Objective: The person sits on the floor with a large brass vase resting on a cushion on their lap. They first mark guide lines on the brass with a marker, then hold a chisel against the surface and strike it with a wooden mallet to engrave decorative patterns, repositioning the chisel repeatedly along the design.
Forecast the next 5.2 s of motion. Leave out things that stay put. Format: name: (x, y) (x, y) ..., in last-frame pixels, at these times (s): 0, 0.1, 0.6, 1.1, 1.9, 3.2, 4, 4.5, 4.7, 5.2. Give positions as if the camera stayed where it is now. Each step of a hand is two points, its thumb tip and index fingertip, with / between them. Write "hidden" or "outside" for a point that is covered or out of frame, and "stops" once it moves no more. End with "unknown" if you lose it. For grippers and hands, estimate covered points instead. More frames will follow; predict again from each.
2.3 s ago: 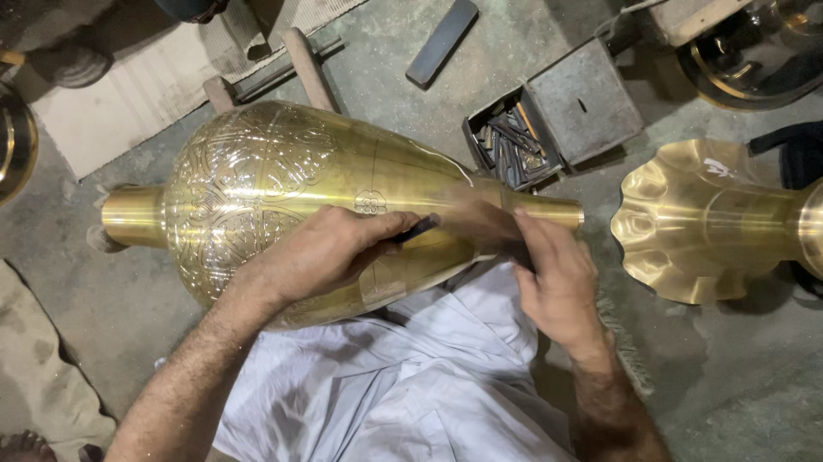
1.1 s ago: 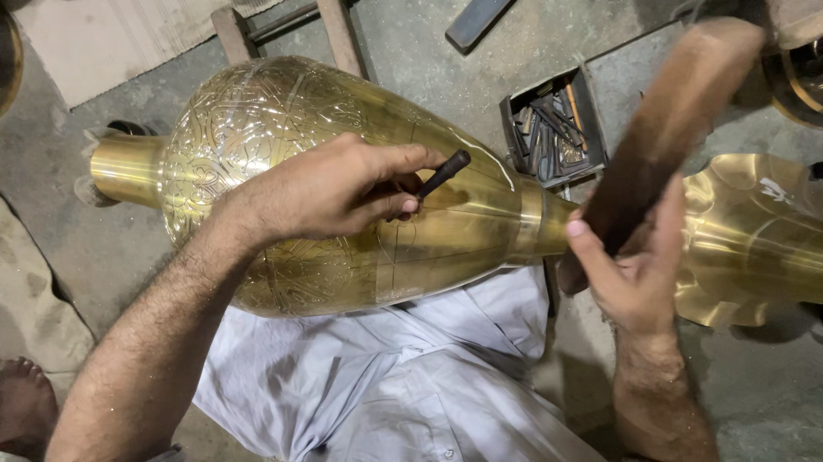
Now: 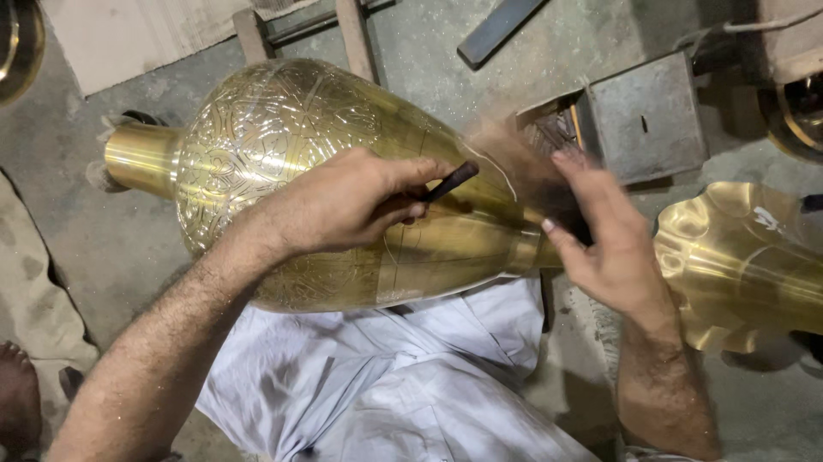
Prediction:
dark steel chisel: (446, 184) (444, 182) (430, 173) (411, 178) (422, 183) (392, 198) (391, 213) (394, 220) (400, 227) (400, 186)
wooden mallet bar: (540, 180) (565, 165) (595, 101) (546, 120) (507, 144) (532, 124) (486, 122) (571, 98) (503, 147) (491, 187)
left hand: (425, 213)/(451, 173) (426, 214)/(451, 172) (420, 207)/(435, 161) (407, 213)/(413, 162) (414, 214)/(423, 168) (390, 232)/(381, 185) (394, 246)/(381, 201) (398, 248)/(388, 205) (401, 253)/(391, 212) (407, 218)/(393, 173)
right hand: (549, 220)/(581, 147) (553, 214)/(598, 135) (561, 188)/(593, 107) (559, 178)/(558, 95) (560, 179)/(570, 102) (563, 159)/(520, 99) (554, 148)/(492, 116) (549, 166)/(556, 61) (568, 162)/(553, 92) (542, 223)/(515, 158)

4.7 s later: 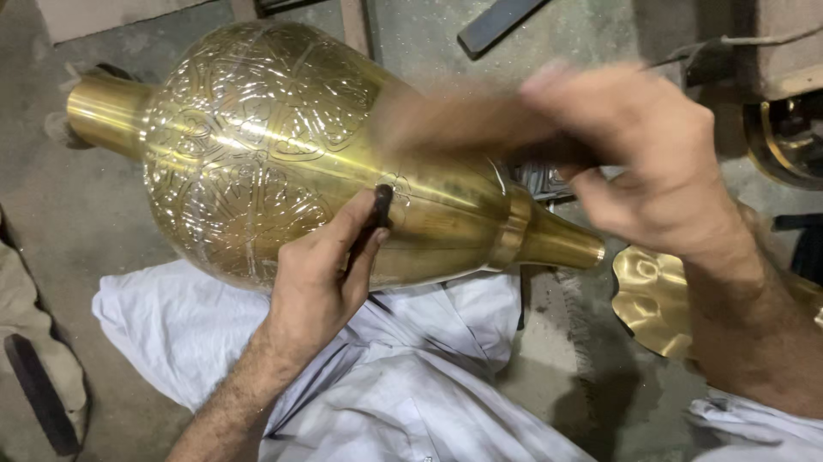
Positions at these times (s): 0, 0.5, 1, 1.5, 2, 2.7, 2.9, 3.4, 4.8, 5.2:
dark steel chisel: (382, 208) (385, 164) (390, 163) (409, 165) (426, 168) (444, 183) (445, 186) (454, 197) (453, 221) (448, 222)
wooden mallet bar: (495, 131) (478, 176) (497, 74) (490, 116) (521, 130) (612, 131) (597, 173) (593, 189) (541, 233) (527, 230)
left hand: (381, 235)/(374, 191) (390, 198)/(380, 150) (396, 196)/(384, 143) (404, 196)/(403, 144) (418, 203)/(425, 156) (425, 211)/(444, 173) (423, 218)/(443, 179) (431, 223)/(456, 187) (422, 240)/(459, 208) (417, 241)/(454, 208)
right hand: (558, 153)/(552, 76) (526, 217)/(505, 147) (556, 143)/(524, 63) (557, 151)/(523, 76) (549, 176)/(565, 99) (542, 211)/(604, 130) (541, 215)/(618, 142) (542, 243)/(585, 184) (544, 265)/(586, 227) (541, 272)/(593, 230)

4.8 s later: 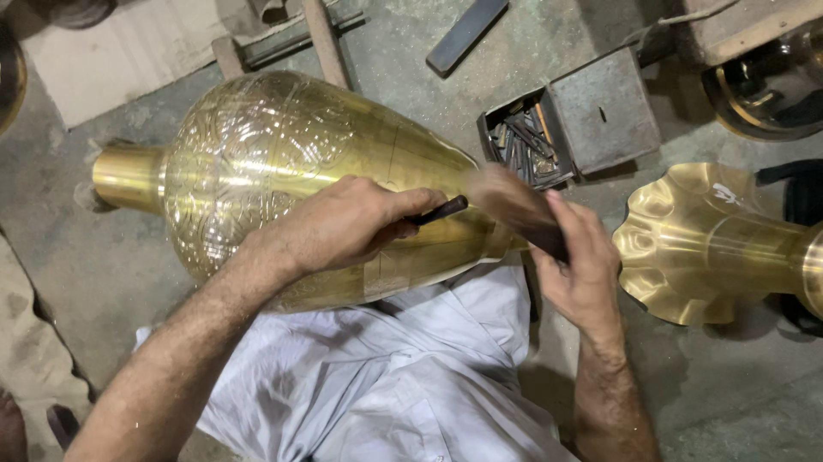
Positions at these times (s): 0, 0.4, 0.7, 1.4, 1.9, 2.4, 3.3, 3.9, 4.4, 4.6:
dark steel chisel: (438, 212) (435, 213) (431, 216) (365, 204) (369, 209) (373, 214) (369, 216) (397, 222) (426, 228) (428, 230)
wooden mallet bar: (523, 213) (509, 211) (569, 221) (535, 94) (466, 118) (477, 105) (474, 172) (486, 274) (518, 228) (543, 205)
large engraved brass vase: (328, 187) (328, 187) (328, 187) (328, 187) (328, 187) (328, 187) (328, 187) (325, 188) (325, 219) (325, 219)
left hand: (413, 233)/(442, 199) (409, 234)/(438, 200) (405, 239)/(437, 203) (370, 232)/(357, 190) (372, 236)/(360, 192) (376, 242)/(369, 204) (368, 237)/(359, 201) (390, 253)/(398, 216) (404, 252)/(426, 222) (404, 252)/(430, 219)
right hand: (533, 243)/(561, 199) (530, 248)/(566, 199) (537, 247)/(580, 196) (520, 174)/(554, 86) (507, 149)/(483, 90) (536, 150)/(473, 122) (537, 178)/(490, 134) (474, 318)/(489, 302) (512, 275)/(529, 250) (517, 265)/(536, 251)

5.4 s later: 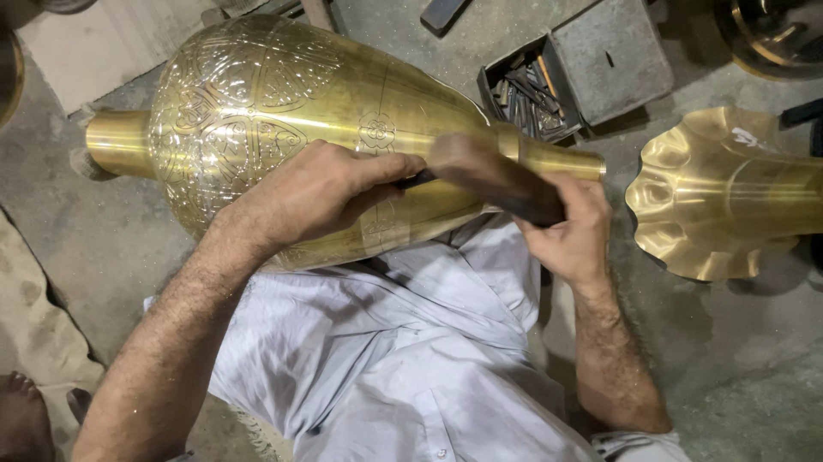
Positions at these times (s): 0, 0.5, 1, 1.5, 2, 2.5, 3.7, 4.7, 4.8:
dark steel chisel: (415, 178) (426, 178) (413, 181) (421, 178) (416, 182) (403, 186) (363, 206) (343, 184) (344, 168)
wooden mallet bar: (502, 180) (500, 170) (497, 175) (521, 142) (606, 107) (604, 117) (452, 165) (496, 103) (452, 133)
left hand: (398, 198)/(420, 166) (405, 197)/(427, 165) (395, 199)/(420, 167) (402, 197)/(420, 167) (389, 206)/(414, 171) (375, 209)/(403, 174) (364, 219)/(361, 192) (362, 202)/(339, 169) (362, 189)/(340, 152)
right hand: (511, 204)/(534, 187) (505, 202)/(531, 185) (502, 199)/(525, 179) (499, 193)/(520, 181) (506, 187)/(527, 168) (502, 187)/(527, 170) (508, 168)/(509, 147) (485, 178)/(504, 112) (500, 180)/(500, 130)

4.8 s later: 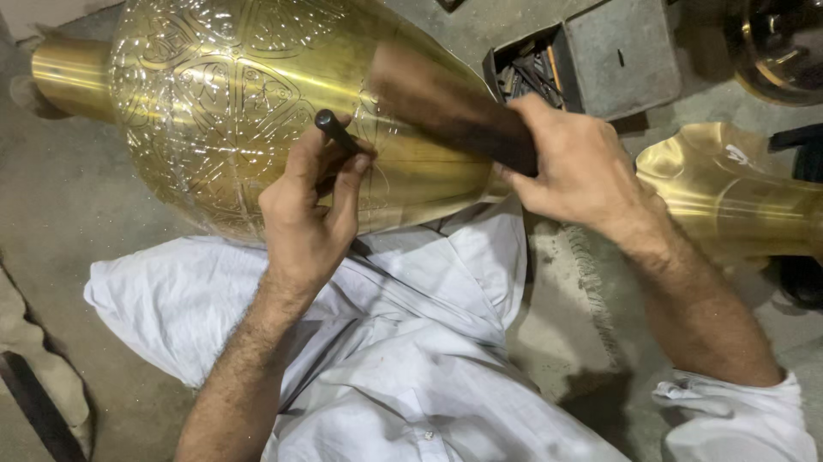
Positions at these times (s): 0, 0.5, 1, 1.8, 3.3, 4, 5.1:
dark steel chisel: (339, 135) (346, 139) (345, 138) (360, 161) (387, 158) hidden (424, 188)
wooden mallet bar: (460, 112) (422, 64) (421, 49) (408, 106) (451, 105) (472, 148) (502, 191)
left hand: (358, 161)/(337, 115) (359, 163)/(340, 116) (357, 163)/(339, 124) (365, 170)/(347, 130) (382, 185)/(382, 154) (381, 192)/(391, 166) (378, 207)/(425, 173)
right hand: (506, 169)/(513, 115) (522, 107)/(524, 69) (489, 94)/(468, 9) (503, 115)/(487, 62) (516, 134)/(518, 104) (526, 151)/(537, 118) (524, 207)/(547, 186)

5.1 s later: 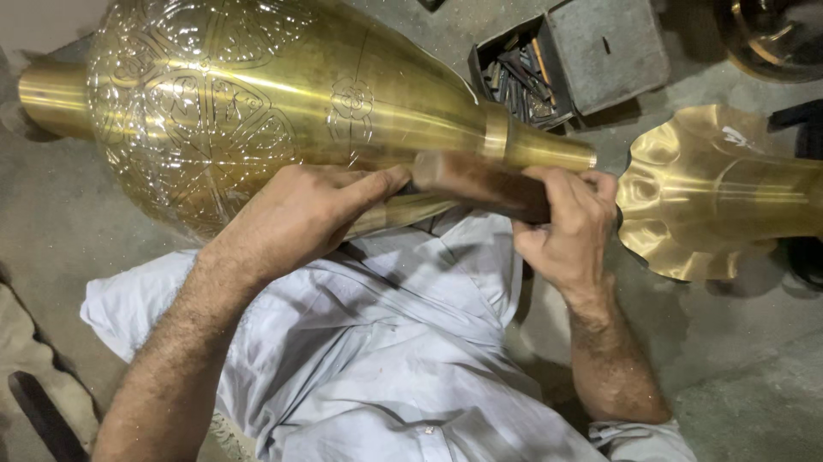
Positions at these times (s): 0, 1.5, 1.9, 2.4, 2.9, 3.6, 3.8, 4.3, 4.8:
dark steel chisel: (405, 187) (308, 162) (294, 199) (301, 217) (305, 231) (319, 190) (324, 198) hidden hidden
wooden mallet bar: (489, 186) (559, 140) (564, 242) (555, 203) (549, 199) (487, 170) (480, 148) (382, 174) (457, 147)
large engraved brass vase: (280, 115) (280, 115) (283, 114) (282, 120) (278, 115) (261, 129) stops
left hand: (359, 209)/(405, 172) (330, 185)/(319, 144) (320, 217)/(300, 181) (322, 229)/(297, 197) (326, 243)/(303, 213) (344, 202)/(312, 169) (346, 201)/(308, 178) (339, 209)/(315, 195) (352, 207)/(343, 182)
right hand: (513, 202)/(535, 179) (503, 187)/(523, 159) (481, 239)/(496, 224) (474, 221)/(485, 206) (473, 218)/(483, 205) (506, 201)/(527, 174) (524, 170)/(537, 146) (531, 141)/(514, 122) (556, 150)/(545, 119)

